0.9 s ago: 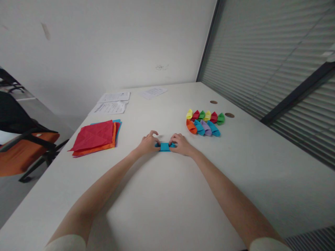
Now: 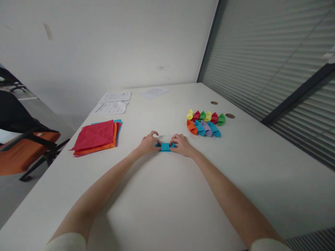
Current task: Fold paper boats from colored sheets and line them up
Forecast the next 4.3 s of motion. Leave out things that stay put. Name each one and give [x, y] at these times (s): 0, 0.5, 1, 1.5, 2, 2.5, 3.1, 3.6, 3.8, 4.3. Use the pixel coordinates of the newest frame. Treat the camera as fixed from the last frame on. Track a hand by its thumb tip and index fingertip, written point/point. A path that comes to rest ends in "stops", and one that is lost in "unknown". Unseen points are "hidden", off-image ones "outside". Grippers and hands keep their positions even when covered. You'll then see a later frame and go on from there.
blue paper boat: [165, 147] [167, 140] [165, 143] [165, 145] [164, 143] [163, 142] [167, 133] [167, 137] [167, 137] [166, 132]
left hand: [160, 148]/[161, 146] [163, 141]/[163, 142] [164, 140]/[166, 138] [164, 139]/[164, 141] [162, 138]/[164, 140] [161, 137]/[162, 138] [164, 136]/[158, 124] [166, 140]/[166, 133] [163, 135]/[158, 128] [164, 135]/[160, 130]
right hand: [170, 149]/[170, 146] [169, 137]/[169, 139] [166, 138]/[164, 139] [165, 140]/[165, 140] [166, 138]/[166, 140] [167, 137]/[166, 138] [173, 131]/[172, 132] [174, 129]/[173, 125] [172, 134]/[172, 133] [171, 133]/[175, 136]

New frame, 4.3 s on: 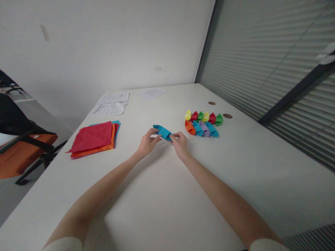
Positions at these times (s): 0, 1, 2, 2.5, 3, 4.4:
blue paper boat: [164, 133] [163, 146] [160, 138] [161, 135] [162, 135] [194, 116]
left hand: [161, 136]/[158, 131] [162, 140]/[163, 142] [160, 134]/[159, 137] [159, 133]/[157, 129] [157, 130]/[153, 126] [154, 135]/[155, 133]
right hand: [169, 134]/[173, 137] [164, 139]/[164, 141] [163, 139]/[164, 131] [164, 138]/[164, 133] [167, 133]/[166, 133] [200, 123]/[198, 123]

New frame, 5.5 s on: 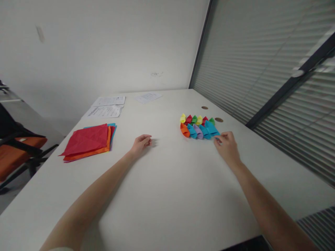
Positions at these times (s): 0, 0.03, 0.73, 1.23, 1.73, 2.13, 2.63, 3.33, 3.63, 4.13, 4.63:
blue paper boat: [205, 133] [205, 133] [205, 132] [194, 129] [160, 146] [164, 147] [161, 147] [160, 146] [159, 148] [159, 145] [161, 139]
left hand: [151, 138]/[151, 138] [151, 138]/[151, 138] [151, 138]/[151, 138] [160, 141]/[158, 139] [159, 151]/[162, 149] [160, 152]/[165, 151] [156, 150]/[160, 149] [157, 150]/[157, 155] [156, 152]/[155, 156] [158, 142]/[157, 144] [159, 136]/[159, 138]
right hand: [215, 140]/[212, 139] [217, 138]/[214, 138] [209, 141]/[209, 136] [198, 138]/[196, 138] [162, 157]/[160, 157] [167, 149]/[164, 148] [162, 150]/[160, 149] [161, 150]/[161, 152] [160, 152]/[160, 153] [162, 148]/[160, 150] [163, 141]/[163, 142]

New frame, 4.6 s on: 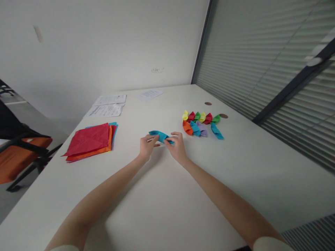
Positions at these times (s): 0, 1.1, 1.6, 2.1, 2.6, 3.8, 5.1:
blue paper boat: [162, 137] [163, 143] [164, 148] [164, 146] [164, 146] [163, 142] [164, 141]
left hand: [160, 135]/[160, 136] [157, 142]/[160, 144] [159, 151]/[160, 148] [158, 146]/[159, 146] [159, 142]/[159, 145] [157, 139]/[156, 141] [160, 144]/[160, 145]
right hand: [164, 140]/[164, 141] [167, 143]/[165, 143] [169, 150]/[168, 148] [168, 145]/[168, 145] [168, 143]/[168, 144] [167, 140]/[167, 142] [169, 140]/[169, 142]

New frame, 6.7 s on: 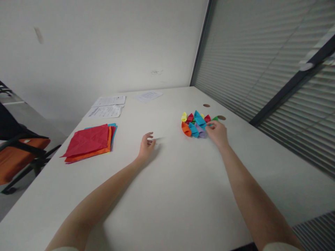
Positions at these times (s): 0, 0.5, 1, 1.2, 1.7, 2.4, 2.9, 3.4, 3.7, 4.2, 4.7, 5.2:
blue paper boat: [200, 120] [207, 131] stops
left hand: [154, 140]/[153, 134] [156, 142]/[157, 142] stops
right hand: [206, 128]/[204, 125] [212, 134]/[211, 137] [209, 133]/[209, 135] [210, 131]/[212, 130] [204, 134]/[203, 135] [215, 135]/[211, 131] [213, 134]/[217, 130] [214, 133]/[219, 128] [214, 132]/[217, 128] [202, 130]/[202, 128] [193, 137]/[192, 138] [186, 135]/[186, 133]

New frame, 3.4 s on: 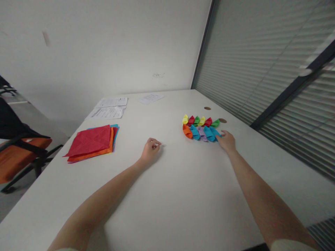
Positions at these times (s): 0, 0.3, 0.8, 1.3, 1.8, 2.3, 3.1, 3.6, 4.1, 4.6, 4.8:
red paper sheet: [90, 141] [90, 141] [90, 141] [90, 141] [90, 141] [90, 141] [90, 141] [90, 141] [112, 134] [136, 127] [160, 149]
left hand: [159, 146]/[161, 145] [159, 146]/[161, 145] [159, 146]/[161, 145] [158, 146]/[161, 145] [158, 146]/[161, 145] [158, 146]/[161, 145] [157, 144]/[160, 144] [112, 144]/[118, 138] unknown
right hand: [216, 136]/[221, 131] [216, 134]/[219, 130] [205, 132]/[205, 130] [196, 139]/[195, 140] [189, 137]/[189, 135] [182, 136]/[184, 133] [170, 144]/[171, 141] [166, 146]/[166, 145] [167, 146]/[167, 145] [171, 144]/[171, 135] [175, 146]/[178, 130]

